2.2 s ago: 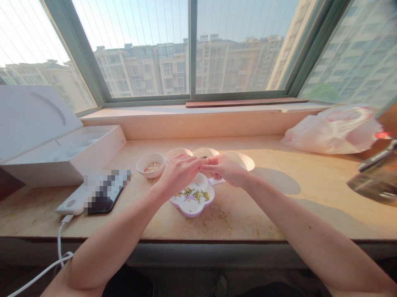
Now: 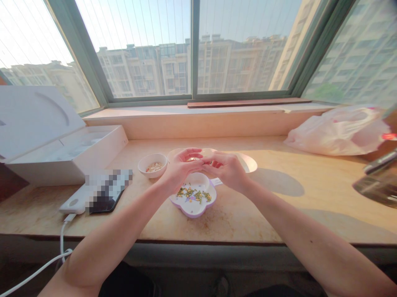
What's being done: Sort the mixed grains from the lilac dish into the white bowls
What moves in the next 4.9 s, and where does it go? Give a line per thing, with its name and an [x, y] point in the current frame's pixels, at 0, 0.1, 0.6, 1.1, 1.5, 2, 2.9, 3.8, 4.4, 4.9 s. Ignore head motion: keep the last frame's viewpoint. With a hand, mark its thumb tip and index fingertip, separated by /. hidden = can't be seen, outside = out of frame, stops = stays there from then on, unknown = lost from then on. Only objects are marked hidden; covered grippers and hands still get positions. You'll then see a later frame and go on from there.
pinch of green mung beans: [204, 164] [204, 164] [206, 158] [217, 149] [230, 154] hidden hidden hidden hidden hidden
pinch of green mung beans: hidden hidden hidden hidden hidden [208, 177] [202, 163] [228, 146] hidden hidden
left hand: [204, 162]/[202, 153] [204, 162]/[203, 155] [198, 189]/[206, 188] [193, 192]/[195, 201] [196, 190]/[199, 197] [200, 181]/[207, 183] [199, 165]/[203, 166] [195, 187]/[199, 194] [202, 164]/[200, 163] [206, 164]/[198, 162]
right hand: [200, 165]/[198, 165] [200, 166]/[198, 165] [206, 159]/[203, 159] [219, 152]/[216, 153] [232, 157]/[230, 158] [227, 152]/[225, 155] [201, 163]/[204, 169] [230, 147]/[228, 150] [226, 146]/[223, 147] [200, 164]/[198, 163]

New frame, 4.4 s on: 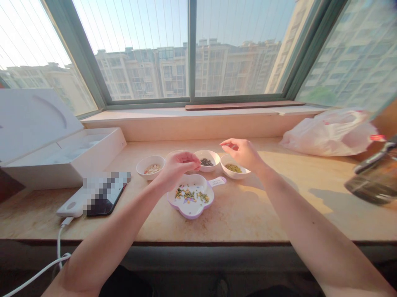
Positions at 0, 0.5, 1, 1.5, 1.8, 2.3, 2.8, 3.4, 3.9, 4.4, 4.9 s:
pinch of green mung beans: [200, 164] [199, 163] [212, 150] [231, 156] [229, 152] hidden hidden hidden hidden hidden hidden
pinch of green mung beans: hidden hidden hidden hidden hidden [199, 164] [207, 162] [218, 149] [229, 159] hidden hidden
pinch of green mung beans: hidden hidden hidden hidden hidden hidden hidden hidden hidden [205, 180] [201, 166]
left hand: [199, 166]/[198, 165] [203, 165]/[196, 164] [194, 177]/[197, 183] [193, 185]/[198, 193] [195, 180]/[202, 185] [202, 163]/[197, 158] [198, 172]/[203, 171] [191, 192]/[192, 200] [194, 191]/[198, 196] [194, 184]/[204, 184] [203, 169]/[201, 157]
right hand: [223, 147]/[220, 149] [198, 166]/[196, 165] [213, 153]/[211, 157] [233, 158]/[231, 161] [230, 154]/[228, 156] [198, 168]/[196, 162] [203, 162]/[200, 163] [219, 148]/[219, 152] [228, 161]/[233, 165] [225, 162]/[225, 163] [206, 161]/[203, 158]

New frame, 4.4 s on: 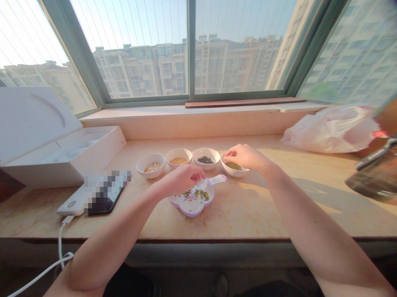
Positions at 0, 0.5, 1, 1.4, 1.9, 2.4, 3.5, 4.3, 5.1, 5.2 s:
pinch of green mung beans: [205, 177] [201, 163] [202, 163] [209, 154] [229, 148] [232, 159] hidden hidden hidden hidden
pinch of green mung beans: hidden hidden hidden hidden hidden hidden [201, 162] [217, 149] [231, 156] [230, 158]
left hand: [194, 182]/[204, 182] [203, 166]/[201, 155] [204, 164]/[200, 157] [203, 196]/[208, 192] [204, 192]/[202, 192] [195, 186]/[202, 190] [205, 163]/[199, 159] [193, 190]/[195, 196] [193, 185]/[205, 188] [193, 182]/[204, 185]
right hand: [225, 159]/[225, 160] [206, 159]/[203, 156] [201, 164]/[198, 165] [209, 155]/[206, 156] [231, 151]/[229, 153] [233, 161]/[232, 163] [202, 165]/[198, 164] [216, 145]/[218, 159] [231, 158]/[234, 159] [231, 160]/[234, 161]

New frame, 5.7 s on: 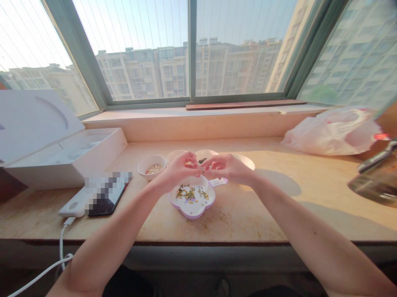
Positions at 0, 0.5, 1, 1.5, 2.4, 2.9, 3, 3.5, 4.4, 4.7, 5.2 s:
left hand: [205, 174]/[196, 167] [206, 172]/[195, 164] [204, 185]/[201, 180] [205, 175]/[195, 164] [188, 190]/[190, 196] [191, 193]/[192, 198] [192, 192]/[193, 198] [191, 187]/[199, 192] [205, 168]/[201, 155] [200, 166]/[201, 160] [189, 185]/[193, 193]
right hand: [204, 175]/[201, 171] [203, 164]/[205, 167] [218, 152]/[218, 156] [219, 155]/[220, 158] [210, 157]/[206, 164] [219, 152]/[217, 156] [222, 153]/[222, 154] [234, 166]/[232, 166] [200, 172]/[199, 170] [199, 167]/[201, 169] [210, 153]/[214, 164]

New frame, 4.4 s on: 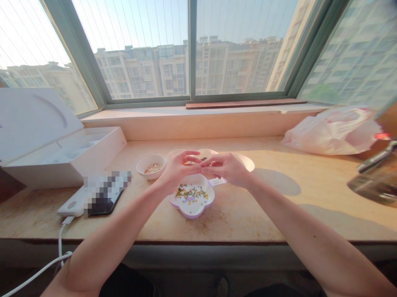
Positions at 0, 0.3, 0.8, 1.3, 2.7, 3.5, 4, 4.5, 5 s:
left hand: [205, 168]/[200, 155] [199, 166]/[201, 160] [189, 185]/[193, 193] [193, 186]/[196, 193] [204, 165]/[197, 163] [201, 182]/[206, 183] [192, 191]/[194, 199] [195, 187]/[202, 193] [202, 170]/[208, 169]
right hand: [199, 171]/[199, 170] [199, 166]/[201, 168] [210, 153]/[213, 163] [211, 152]/[215, 164] [200, 168]/[199, 164] [205, 157]/[206, 163] [226, 139]/[227, 147] [232, 161]/[233, 164] [207, 166]/[206, 171]

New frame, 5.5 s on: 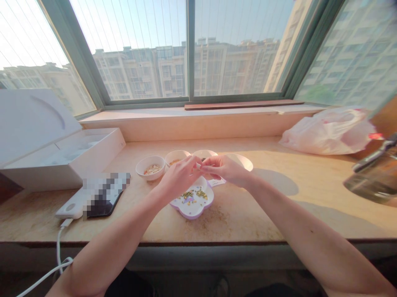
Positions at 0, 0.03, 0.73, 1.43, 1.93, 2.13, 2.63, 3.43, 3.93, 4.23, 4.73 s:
left hand: [200, 172]/[201, 171] [199, 171]/[199, 172] [202, 192]/[201, 196] [198, 185]/[200, 191] [207, 179]/[201, 183] [196, 162]/[196, 165] [177, 159]/[176, 166] [186, 160]/[189, 165] [186, 161]/[189, 167] [190, 188]/[192, 192] [190, 193]/[193, 200]
right hand: [200, 170]/[203, 174] [201, 168]/[203, 172] [211, 155]/[208, 160] [217, 154]/[219, 156] [232, 165]/[235, 170] [219, 159]/[217, 162] [192, 197]/[196, 196] [190, 198]/[191, 197] [191, 182]/[197, 176] [211, 164]/[215, 159] [232, 159]/[234, 156]

